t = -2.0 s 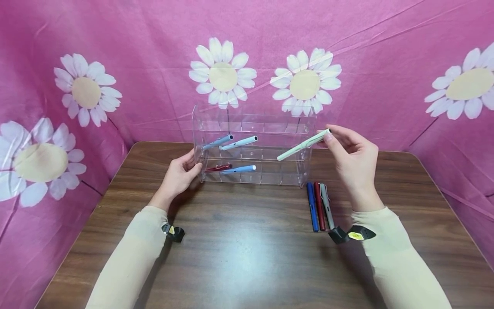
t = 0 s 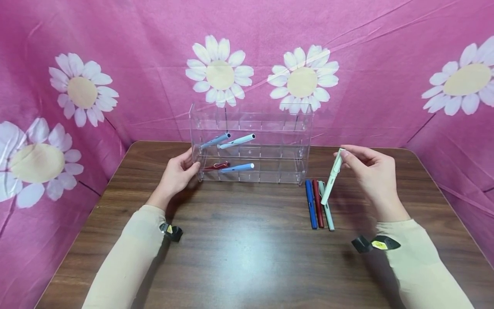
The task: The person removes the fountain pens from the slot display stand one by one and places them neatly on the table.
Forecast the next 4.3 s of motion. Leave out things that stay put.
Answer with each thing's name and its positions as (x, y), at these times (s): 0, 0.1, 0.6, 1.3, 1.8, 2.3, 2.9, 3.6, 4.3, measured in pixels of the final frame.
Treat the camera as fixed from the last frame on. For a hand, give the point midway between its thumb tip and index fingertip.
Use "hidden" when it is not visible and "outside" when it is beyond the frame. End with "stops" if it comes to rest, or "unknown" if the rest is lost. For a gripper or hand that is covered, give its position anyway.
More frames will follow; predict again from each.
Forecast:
pale green fountain pen: (333, 177) (333, 179) (337, 187) (336, 199) (335, 205) (337, 211) (333, 208) stops
right hand: (348, 149) (349, 150) (346, 158) (343, 169) (340, 178) (341, 183) (339, 186) (339, 186) (343, 177)

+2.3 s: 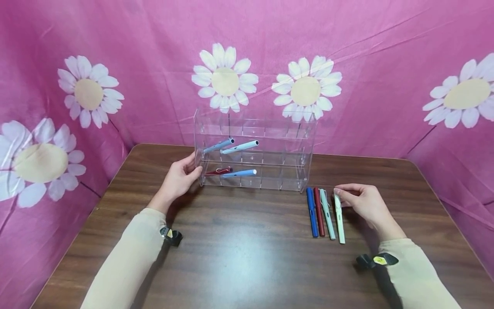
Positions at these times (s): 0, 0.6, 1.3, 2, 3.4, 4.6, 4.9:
right hand: (343, 191) (341, 194) (340, 194) (345, 184) (326, 167) (301, 162) (294, 163)

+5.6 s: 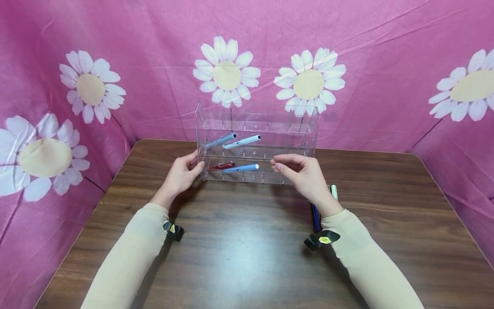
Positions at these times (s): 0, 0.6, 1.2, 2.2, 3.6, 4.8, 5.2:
sky blue fountain pen with white end: (242, 169) (242, 169) (242, 169) (243, 168) (260, 162) (280, 169) (289, 174)
right hand: (280, 163) (271, 165) (262, 165) (260, 166) (282, 155) (302, 151) (309, 150)

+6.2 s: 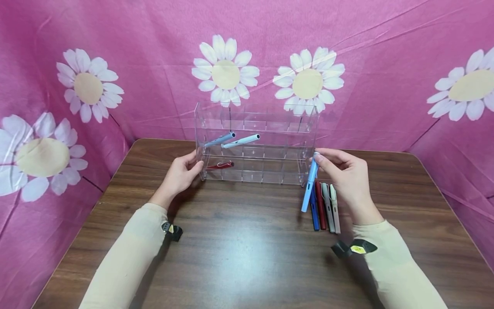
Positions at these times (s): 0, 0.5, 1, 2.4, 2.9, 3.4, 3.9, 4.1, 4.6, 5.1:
sky blue fountain pen with white end: (310, 183) (321, 188) (328, 194) (341, 207) stops
right hand: (323, 153) (331, 159) (337, 163) (348, 179) (346, 182) (346, 183) (349, 188) (348, 189) (350, 185) (343, 173)

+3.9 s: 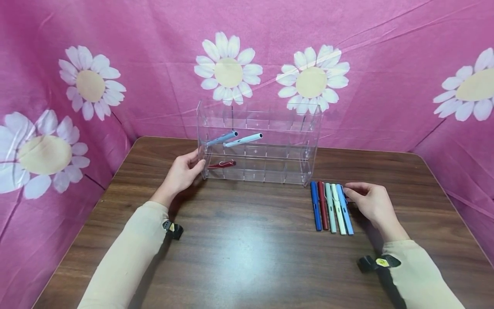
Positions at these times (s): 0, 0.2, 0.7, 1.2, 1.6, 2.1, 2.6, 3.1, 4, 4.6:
right hand: (352, 188) (352, 189) (354, 186) (347, 173) (336, 166) (323, 159) (309, 155) (293, 148) (275, 139) (266, 136)

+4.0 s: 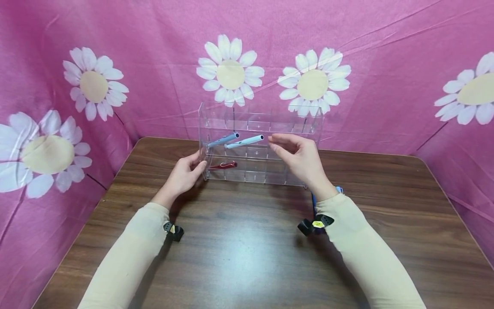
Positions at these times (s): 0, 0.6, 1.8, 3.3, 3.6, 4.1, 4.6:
pale aqua fountain pen with black end: (245, 142) (246, 141) (253, 139) (295, 144) (308, 153) (326, 167) (335, 181)
right hand: (277, 141) (267, 138) (274, 133) (322, 129) (334, 133) (349, 144) (353, 156)

